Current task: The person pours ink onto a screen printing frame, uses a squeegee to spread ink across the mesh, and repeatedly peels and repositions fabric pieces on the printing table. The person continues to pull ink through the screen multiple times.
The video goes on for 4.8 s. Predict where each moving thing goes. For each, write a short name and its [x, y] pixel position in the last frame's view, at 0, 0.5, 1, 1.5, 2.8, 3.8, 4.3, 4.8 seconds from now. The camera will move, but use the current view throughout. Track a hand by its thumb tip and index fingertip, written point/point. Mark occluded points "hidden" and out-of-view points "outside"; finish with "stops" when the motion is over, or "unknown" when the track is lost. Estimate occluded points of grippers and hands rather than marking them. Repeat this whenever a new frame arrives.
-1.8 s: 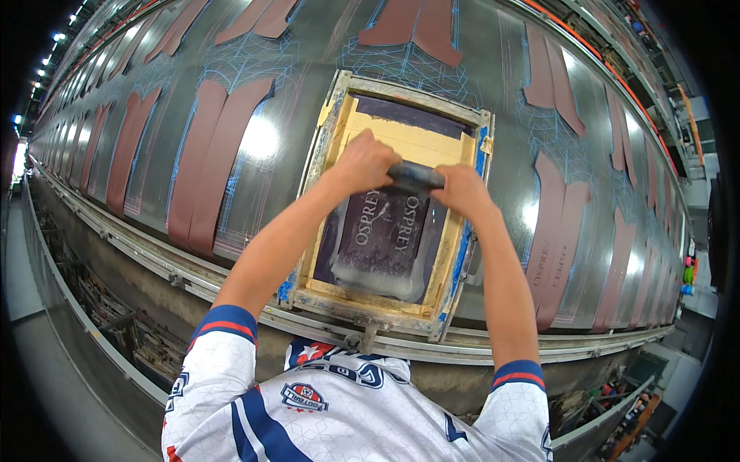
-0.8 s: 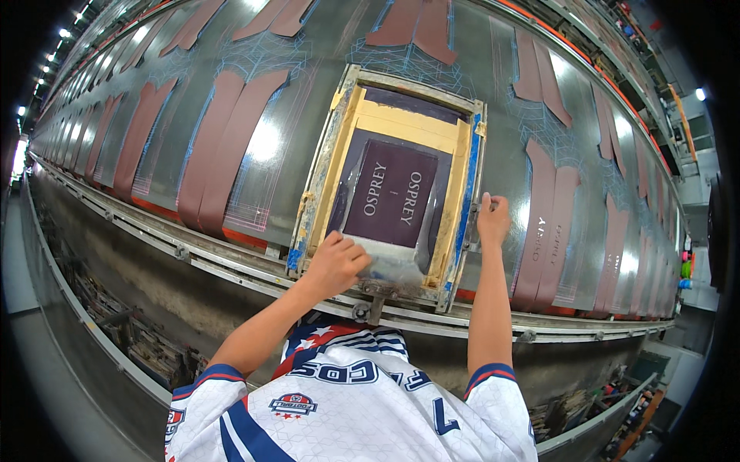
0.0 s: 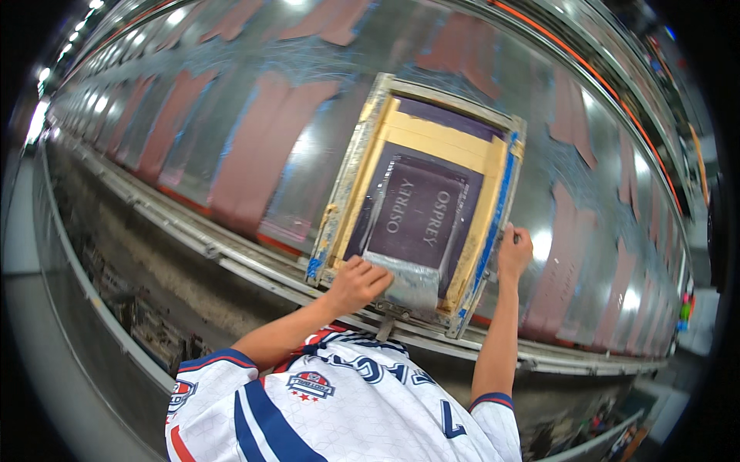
screen printing frame with yellow tape: [421, 202] [417, 204] [422, 206] [421, 197] [422, 200] [300, 152] [268, 147] [268, 151]
grey squeegee: [401, 283] [398, 274] [427, 212] [425, 208] [408, 267] [276, 215] [237, 191] [230, 189]
left hand: [382, 278]/[390, 271] [370, 275]/[386, 264] [405, 206]/[409, 191] [400, 206]/[410, 198] [385, 256]/[390, 248] [254, 221]/[261, 206] [234, 172]/[242, 177] [225, 175]/[231, 177]
right hand: [510, 226]/[510, 236] [496, 225]/[495, 233] [495, 221]/[499, 228] [446, 227]/[447, 212] [495, 229]/[504, 228] [391, 176]/[396, 185] [338, 156]/[343, 163] [338, 157]/[344, 163]

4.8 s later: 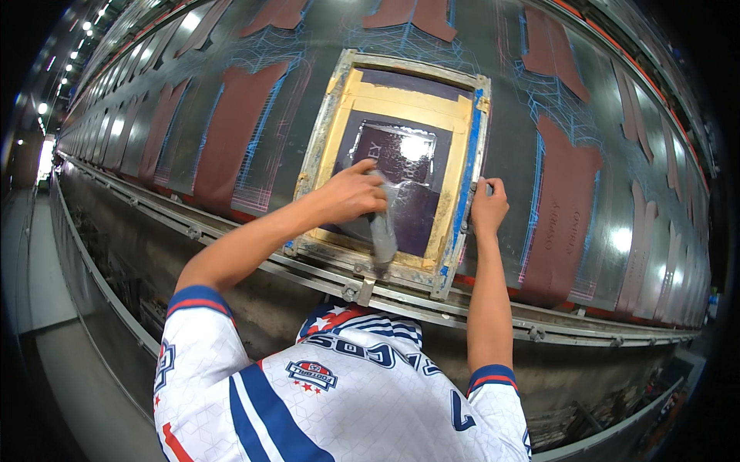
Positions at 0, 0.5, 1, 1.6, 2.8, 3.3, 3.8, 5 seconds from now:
screen printing frame with yellow tape: [393, 170] [386, 170] [386, 168] [394, 163] [394, 163] [402, 167] [302, 145] [252, 142]
grey squeegee: [380, 225] [333, 179] [382, 181] [399, 151] [380, 230] [405, 141] [279, 202] [253, 118]
left hand: [370, 210]/[377, 211] [339, 197]/[324, 195] [368, 182]/[376, 167] [379, 157]/[383, 148] [358, 235]/[367, 219] [381, 147]/[390, 136] [265, 215]/[272, 196] [243, 123]/[243, 115]
right hand: [483, 178]/[485, 182] [484, 176]/[486, 182] [479, 182]/[484, 188] [424, 169]/[425, 156] [416, 217]/[426, 202] [490, 182]/[492, 192] [393, 152]/[398, 162] [260, 123]/[270, 115]

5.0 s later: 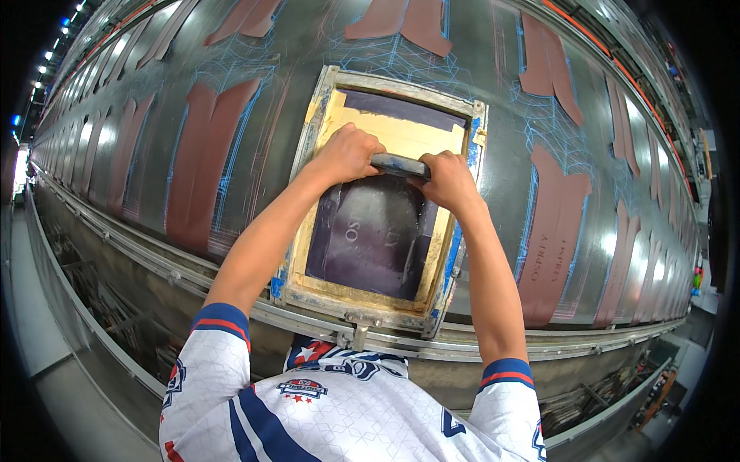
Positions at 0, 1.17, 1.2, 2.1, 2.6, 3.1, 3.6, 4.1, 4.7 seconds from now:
screen printing frame with yellow tape: [382, 196] [382, 196] [382, 196] [375, 194] [334, 180] [342, 178] [336, 175] stops
grey squeegee: [398, 167] [386, 228] [378, 259] [369, 273] [317, 244] [331, 189] [333, 181] [344, 148] [317, 249]
left hand: [379, 172]/[379, 159] [359, 242]/[362, 232] [352, 261]/[358, 252] [340, 277]/[357, 267] [295, 247]/[303, 232] [312, 197]/[313, 183] [311, 183]/[316, 173] [322, 155]/[323, 144] [296, 249]/[303, 239]
right hand: [413, 180]/[426, 169] [408, 248]/[407, 232] [405, 268]/[401, 250] [487, 208]/[487, 218] [426, 192]/[429, 202] [425, 193]/[433, 199] [356, 190]/[358, 180] [363, 162]/[370, 152] [329, 262]/[340, 241]

